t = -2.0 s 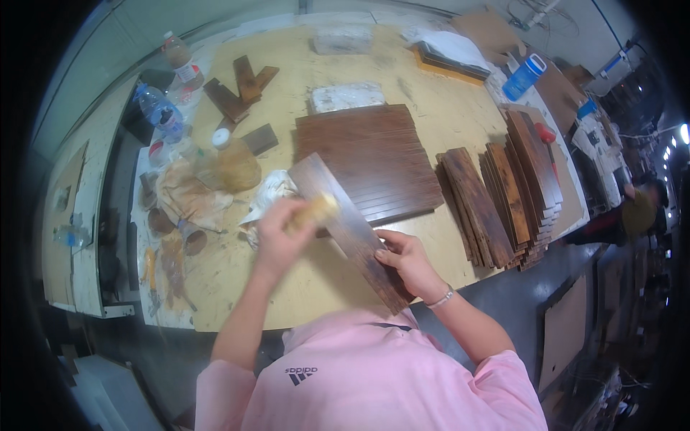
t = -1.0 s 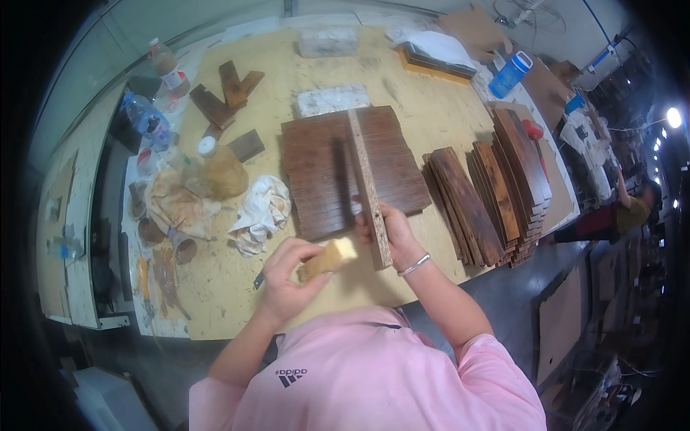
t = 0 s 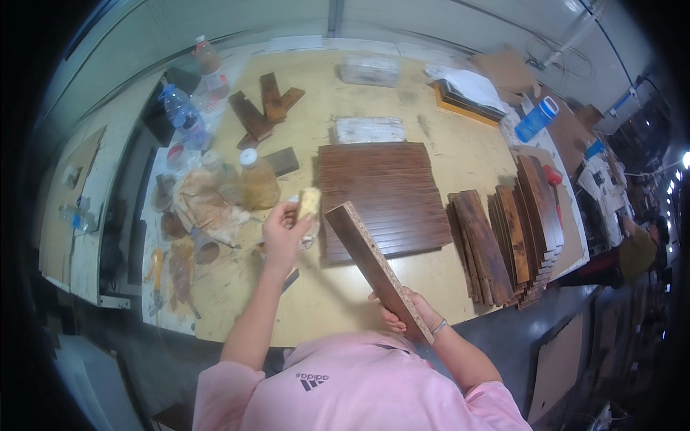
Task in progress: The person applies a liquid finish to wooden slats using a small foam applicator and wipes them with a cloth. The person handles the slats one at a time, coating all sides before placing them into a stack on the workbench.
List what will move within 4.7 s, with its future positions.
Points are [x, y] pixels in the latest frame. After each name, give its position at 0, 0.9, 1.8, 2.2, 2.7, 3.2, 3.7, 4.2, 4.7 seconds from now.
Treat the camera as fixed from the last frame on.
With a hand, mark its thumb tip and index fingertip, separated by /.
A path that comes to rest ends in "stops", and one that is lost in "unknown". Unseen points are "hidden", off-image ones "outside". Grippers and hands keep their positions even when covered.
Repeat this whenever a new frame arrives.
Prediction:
dark brown wooden slat: [377, 272] [403, 232] [360, 278] [383, 242] [452, 261] [478, 240] [468, 251] [494, 242] [494, 245]
yellow foam applicator block: [308, 207] [247, 251] stops
stained white cloth: [306, 228] [337, 206] [284, 217] [372, 296] [406, 291] [463, 286] [481, 277] [470, 274] [339, 308]
left hand: [311, 221]/[304, 209] [313, 212]/[324, 182] [276, 196]/[283, 188] [378, 284]/[381, 267] [395, 287]/[395, 270] [446, 284]/[445, 271] [460, 248]/[469, 258] [446, 259]/[452, 260] [316, 291]/[321, 285]
right hand: [391, 294]/[373, 299] [405, 258]/[411, 245] [391, 301]/[390, 284] [394, 287]/[401, 267] [446, 296]/[468, 265] [483, 259]/[497, 243] [491, 259]/[475, 250] [501, 261]/[510, 239] [403, 270]/[404, 254]

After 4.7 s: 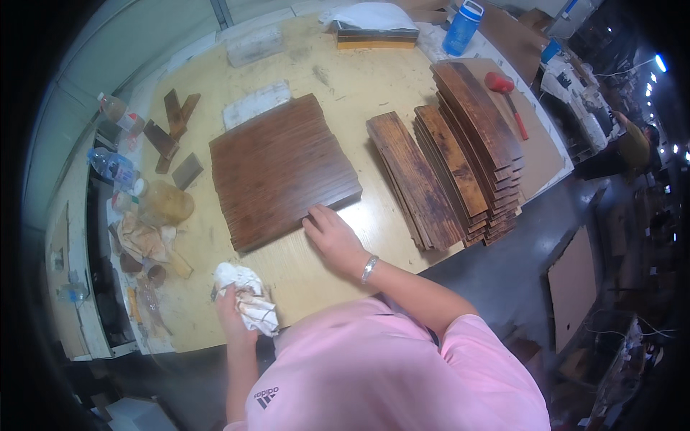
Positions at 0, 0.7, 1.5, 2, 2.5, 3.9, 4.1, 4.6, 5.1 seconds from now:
dark brown wooden slat: [300, 223] [298, 232] [303, 191] [284, 200] [304, 175] [312, 164] [319, 162] [330, 163] [330, 166]
yellow foam applicator block: [179, 264] [179, 264] [179, 264] [179, 264] [179, 264] [230, 256] [253, 264] [274, 287] [234, 253]
stained white cloth: [247, 297] [236, 292] [250, 265] [220, 228] [197, 232] [194, 241] stops
left hand: [231, 284]/[237, 276] [220, 279]/[227, 269] [249, 270]/[248, 259] [251, 230]/[253, 214] [255, 248]/[242, 227] [242, 266]/[225, 243] [272, 276]/[257, 251] [292, 294]/[277, 272] [251, 260]/[233, 240]
right hand: [317, 237]/[309, 220] [306, 231]/[300, 221] [308, 187]/[301, 187] [289, 195]/[286, 199] [310, 169]/[303, 168] [320, 158]/[289, 169] [329, 153]/[290, 167] [333, 156]/[303, 161] [334, 160]/[304, 167]

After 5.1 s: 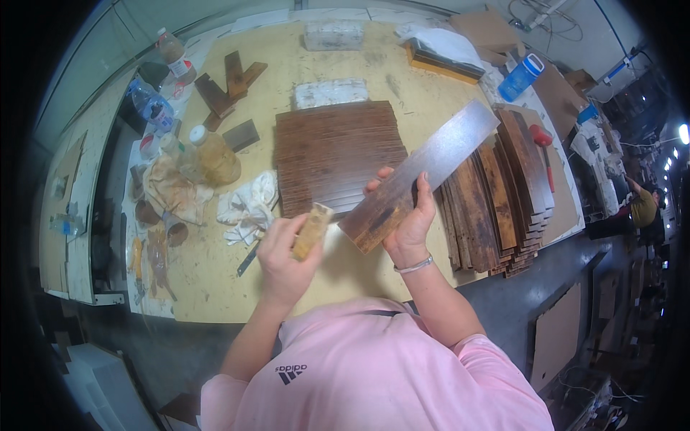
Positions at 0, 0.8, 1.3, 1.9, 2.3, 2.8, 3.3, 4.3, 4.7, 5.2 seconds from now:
dark brown wooden slat: [419, 176] [354, 181] [344, 175] [344, 175] [344, 175] [344, 175] [352, 178] [355, 244] [359, 227] [341, 221]
yellow foam applicator block: [312, 232] [202, 238] stops
stained white cloth: [248, 208] [248, 208] [248, 208] [248, 208] [248, 208] [248, 208] [248, 208] [314, 190] [308, 199] [298, 174]
left hand: [319, 243]/[309, 219] [238, 228]/[244, 217] unknown
right hand: [428, 172]/[397, 170] [362, 179]/[372, 184] [321, 367]/[271, 376] unknown

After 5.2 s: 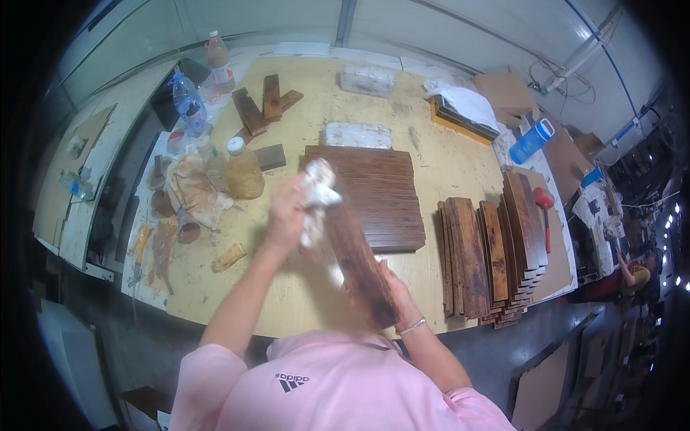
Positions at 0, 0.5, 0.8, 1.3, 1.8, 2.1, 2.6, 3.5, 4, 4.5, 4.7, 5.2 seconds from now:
dark brown wooden slat: [354, 253] [355, 262] [353, 265] [341, 251] [405, 237] [470, 246] [472, 253] stops
dark brown wooden slat: hidden hidden hidden hidden hidden hidden [361, 248] [373, 237] [377, 221] [360, 244] [401, 208] [390, 217]
stained white cloth: [318, 205] [271, 205] [271, 205] [271, 205] [271, 205] [271, 205] [271, 205] [295, 201] [328, 256] [318, 176] [378, 276] [276, 216]
left hand: [307, 208]/[316, 191] [313, 199]/[319, 188] [303, 201]/[312, 193] [316, 234]/[315, 216] [279, 222]/[286, 224] [291, 241]/[296, 242] [247, 236]/[251, 234] [282, 215]/[289, 201] [321, 278]/[325, 264] [309, 197]/[315, 175] [357, 307]/[373, 302] [288, 240]/[294, 224]
right hand: [384, 258]/[357, 267] [382, 285]/[364, 290] [388, 288]/[362, 291] [371, 305]/[383, 262] [421, 288]/[442, 258] [467, 274]/[488, 256] [387, 264]/[392, 248] [385, 259]/[382, 251] [387, 241]/[383, 236] [374, 274]/[378, 270] [401, 230]/[408, 232] [395, 234]/[401, 229]

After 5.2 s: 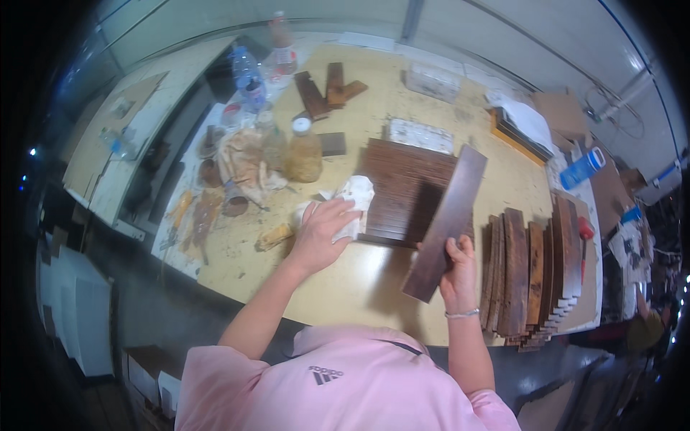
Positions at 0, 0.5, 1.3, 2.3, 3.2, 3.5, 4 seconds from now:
dark brown wooden slat: [445, 223] [432, 225] [408, 222] [391, 261] [399, 289] [402, 294] [428, 276]
yellow foam applicator block: [275, 236] [272, 232] [399, 270] [358, 200] [359, 249] [362, 238] [353, 194]
left hand: [338, 231]/[348, 216] [274, 243]/[271, 229] [380, 276]/[391, 257] [345, 206]/[345, 186] [343, 243]/[357, 225] [345, 238]/[358, 217] [347, 207]/[349, 190]
right hand: [447, 240]/[453, 236] [433, 243]/[438, 230] [420, 239]/[416, 228] [419, 293]/[414, 279] [434, 298]/[428, 295] [434, 299]/[429, 295] [439, 309]/[419, 283]

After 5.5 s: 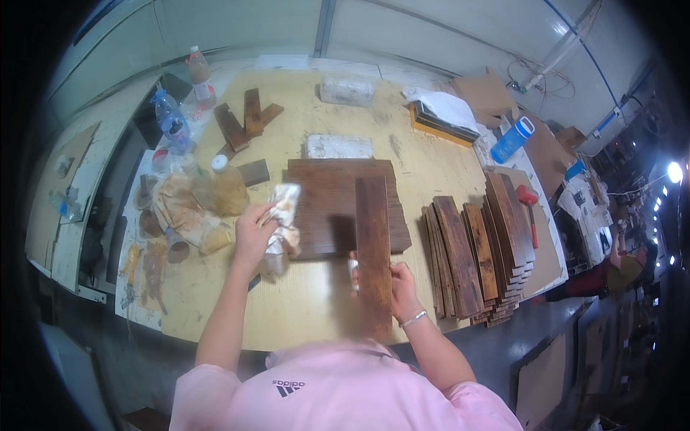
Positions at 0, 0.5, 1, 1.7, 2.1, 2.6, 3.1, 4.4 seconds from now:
dark brown wooden slat: [374, 256] [390, 231] [361, 237] [354, 244] [360, 245] [361, 249] [346, 246] [351, 275]
yellow foam applicator block: [216, 240] [216, 240] [216, 240] [216, 240] [216, 240] [206, 243] [276, 261] [226, 207]
stained white cloth: [281, 224] [315, 293] [296, 217] [312, 244] [248, 223] [248, 223] [258, 243] [263, 255]
left hand: [274, 225]/[278, 207] [312, 299]/[321, 280] [293, 221]/[293, 201] [311, 254]/[308, 231] [275, 249]/[272, 233] [214, 247]/[212, 233] [273, 274]/[265, 250] [225, 221]/[219, 201]
right hand: [391, 263]/[356, 256] [405, 231]/[374, 228] [389, 238]/[346, 246] [384, 239]/[341, 250] [388, 239]/[347, 251] [384, 243]/[350, 254] [348, 248]/[340, 241] [365, 283]/[351, 276]

